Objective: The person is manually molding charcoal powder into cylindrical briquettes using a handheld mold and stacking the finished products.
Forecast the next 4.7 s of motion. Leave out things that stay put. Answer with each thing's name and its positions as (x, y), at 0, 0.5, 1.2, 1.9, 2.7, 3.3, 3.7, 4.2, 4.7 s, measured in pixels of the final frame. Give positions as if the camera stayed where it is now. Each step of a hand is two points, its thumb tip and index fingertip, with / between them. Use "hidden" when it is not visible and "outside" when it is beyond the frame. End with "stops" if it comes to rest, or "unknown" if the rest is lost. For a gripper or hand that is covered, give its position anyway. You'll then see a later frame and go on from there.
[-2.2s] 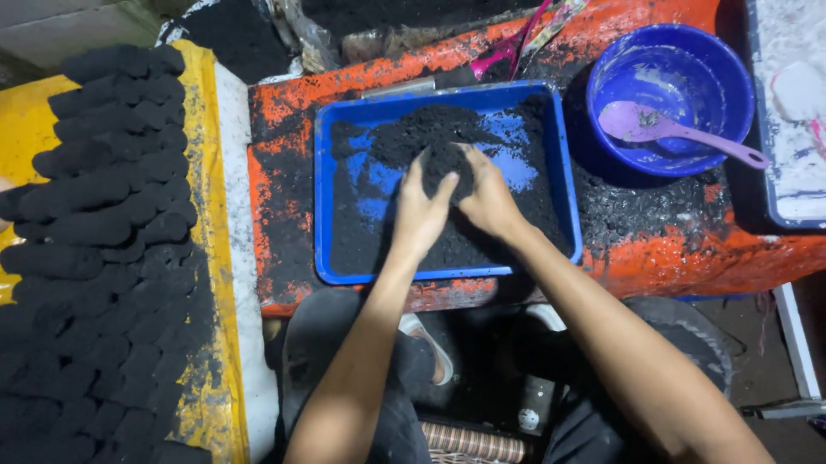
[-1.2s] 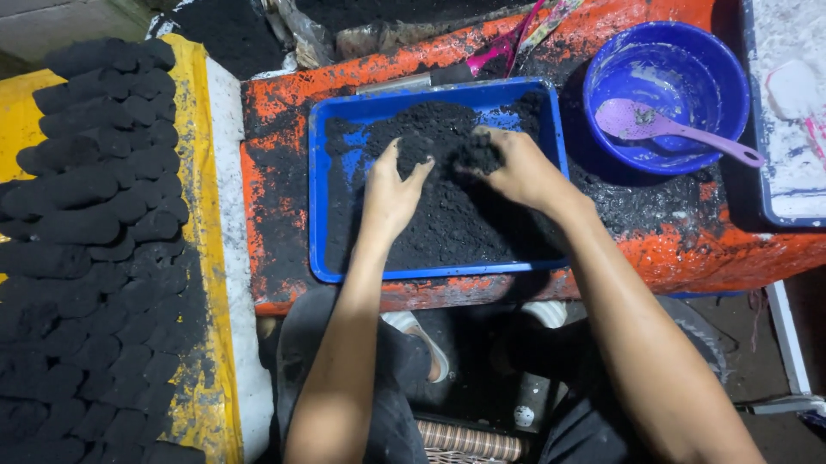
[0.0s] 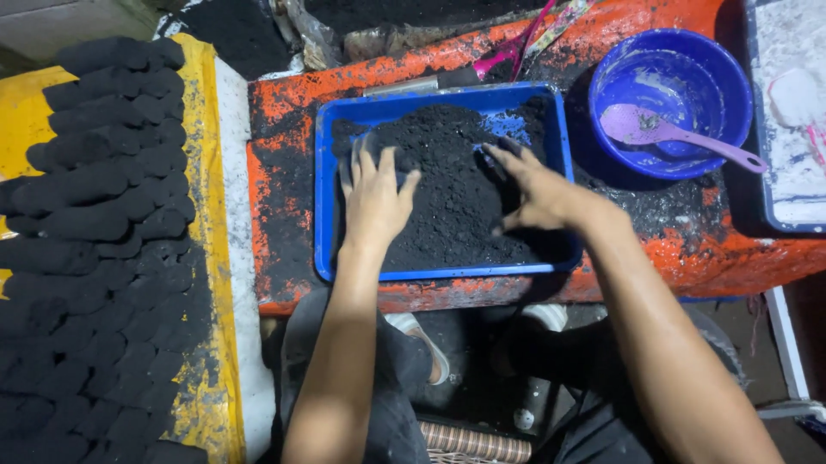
black charcoal powder mixture: (444, 180) (464, 165) (450, 175) (452, 178) (451, 162) (448, 177) stops
left hand: (420, 170)/(395, 147) (471, 171)/(456, 147) (428, 146)/(430, 159) (432, 153)/(425, 186) (470, 165)/(446, 150) (438, 150)/(430, 149) (445, 160)/(437, 151) (443, 153)/(437, 170) (447, 165)/(432, 176)
right hand: (496, 236)/(488, 146) (463, 169)/(469, 141) (481, 156)/(488, 153) (491, 170)/(498, 169) (452, 193)/(453, 145) (478, 158)/(481, 143) (501, 179)/(474, 147) (472, 227)/(466, 205) (482, 167)/(486, 178)

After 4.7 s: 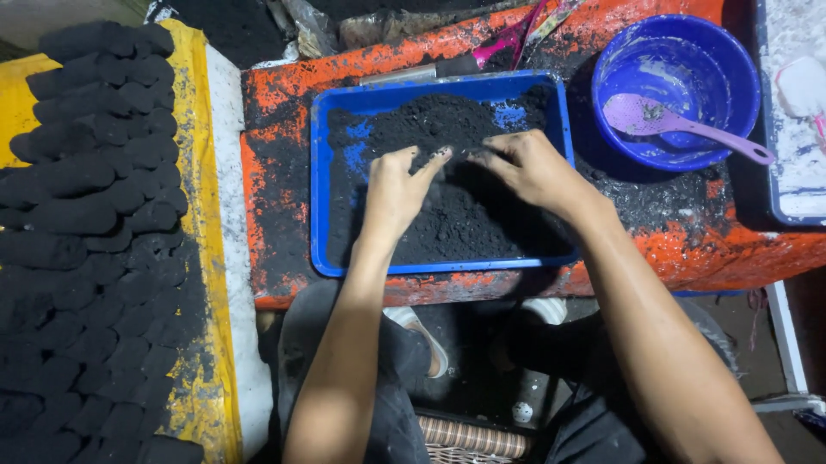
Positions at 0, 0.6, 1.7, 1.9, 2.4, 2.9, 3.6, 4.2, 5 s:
left hand: (445, 159)/(429, 170) (440, 168)/(442, 178) (429, 146)/(422, 136) (423, 158)/(420, 167) (414, 214)/(396, 166) (419, 237)/(413, 219) (439, 182)/(428, 177) (441, 207)/(445, 182) (438, 169)/(425, 173)
right hand: (481, 160)/(484, 171) (478, 166)/(476, 165) (483, 157)/(471, 133) (485, 168)/(485, 160) (476, 177)/(476, 170) (483, 170)/(480, 148) (494, 184)/(480, 146) (513, 245)/(522, 230) (480, 176)/(495, 185)

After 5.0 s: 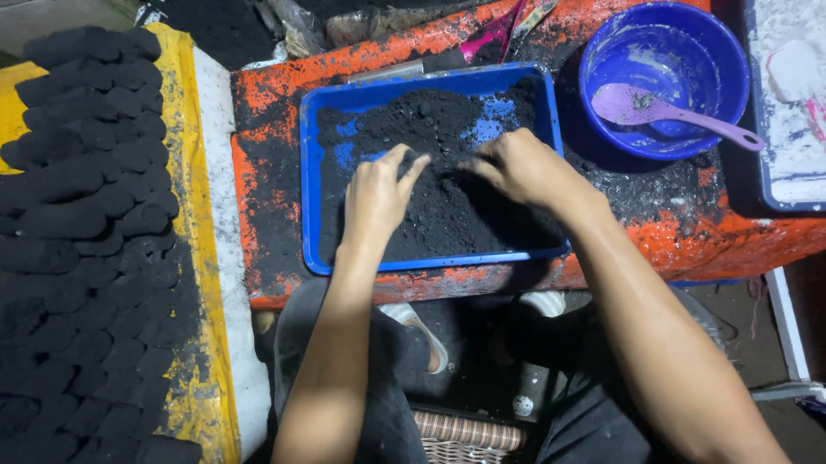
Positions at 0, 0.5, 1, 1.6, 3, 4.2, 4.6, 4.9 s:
black charcoal powder mixture: (436, 165) (431, 163) (430, 164) (418, 159) (427, 165) (428, 173) (426, 197) (437, 184)
left hand: (426, 161)/(414, 165) (419, 233)/(419, 190) (431, 223)/(435, 198) (430, 202)/(416, 190) (409, 180)/(402, 153) (424, 183)/(413, 166) (412, 227)/(417, 210) (413, 246)/(406, 242)
right hand: (469, 166)/(485, 175) (449, 190)/(441, 169) (465, 147)/(464, 120) (432, 138)/(420, 112) (436, 161)/(422, 143) (471, 178)/(461, 153) (477, 217)/(476, 183) (494, 258)/(487, 202)

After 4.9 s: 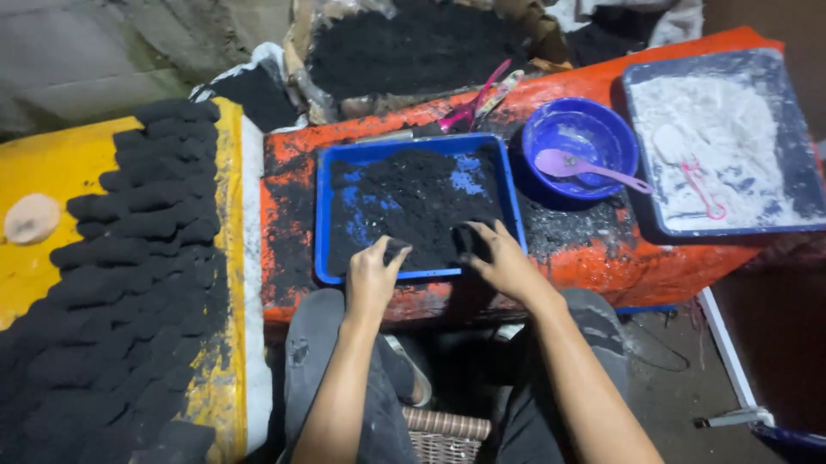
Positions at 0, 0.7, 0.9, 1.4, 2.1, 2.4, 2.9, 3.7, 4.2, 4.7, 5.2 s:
black charcoal powder mixture: (423, 206) (417, 195) (418, 196) (425, 198) (416, 204) (420, 189) (427, 197) stops
left hand: (405, 252)/(400, 250) (429, 208)/(404, 202) (423, 208)/(402, 194) (425, 216)/(414, 197) (409, 222)/(367, 209) (445, 206)/(412, 195) (418, 198)/(405, 188) (429, 208)/(389, 191) (427, 186)/(411, 180) (382, 201)/(393, 201) (399, 189)/(406, 200)
right hand: (465, 260)/(459, 220) (415, 241)/(423, 196) (426, 226)/(424, 191) (448, 215)/(449, 189) (464, 255)/(452, 200) (433, 248)/(426, 198) (440, 189)/(446, 175) (443, 226)/(448, 178) (448, 176)/(442, 180) (456, 164)/(452, 176) (445, 181)/(445, 194)

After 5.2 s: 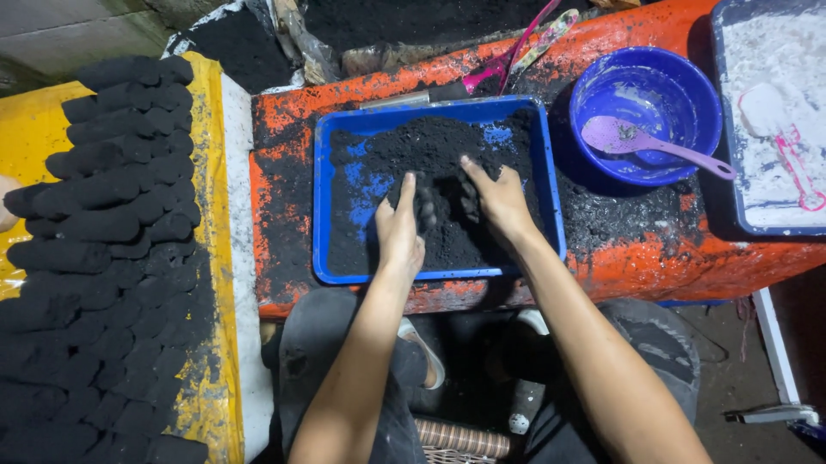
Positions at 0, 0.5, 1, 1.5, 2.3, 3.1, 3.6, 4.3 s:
black charcoal powder mixture: (444, 187) (443, 190) (445, 188) (436, 171) (440, 180) stops
left hand: (410, 174)/(419, 186) (429, 185)/(423, 187) (431, 195)/(422, 171) (447, 185)/(435, 180) (395, 173)/(392, 185) (398, 171)/(410, 179) (426, 178)/(408, 160) (442, 201)/(394, 177)
right hand: (467, 161)/(467, 177) (459, 177)/(467, 176) (489, 172)/(487, 158) (455, 173)/(459, 161) (483, 143)/(483, 151) (464, 158)/(465, 173) (461, 278)/(460, 161) (488, 259)/(469, 169)

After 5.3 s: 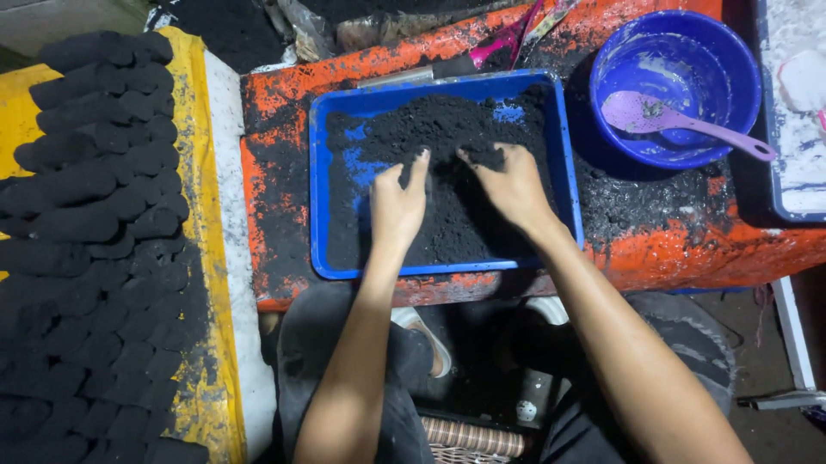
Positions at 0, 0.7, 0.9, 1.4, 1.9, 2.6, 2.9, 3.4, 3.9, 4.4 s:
black charcoal powder mixture: (447, 171) (440, 172) (428, 150) (447, 162) (442, 172) (453, 161) (443, 167) (448, 168) (445, 155) (449, 160)
left hand: (416, 158)/(417, 176) (415, 159)/(394, 142) (425, 152)/(392, 136) (426, 135)/(404, 130) (423, 154)/(417, 151) (453, 156)/(438, 132) (414, 137)/(386, 162) (431, 165)/(429, 165) (464, 161)/(415, 140) (419, 137)/(393, 144)
right hand: (463, 160)/(467, 167) (457, 163)/(485, 117) (431, 173)/(444, 126) (472, 118)/(474, 115) (480, 171)/(490, 156) (452, 211)/(456, 152) (451, 180)/(457, 139) (485, 179)/(477, 134) (451, 223)/(468, 126) (455, 145)/(469, 115)

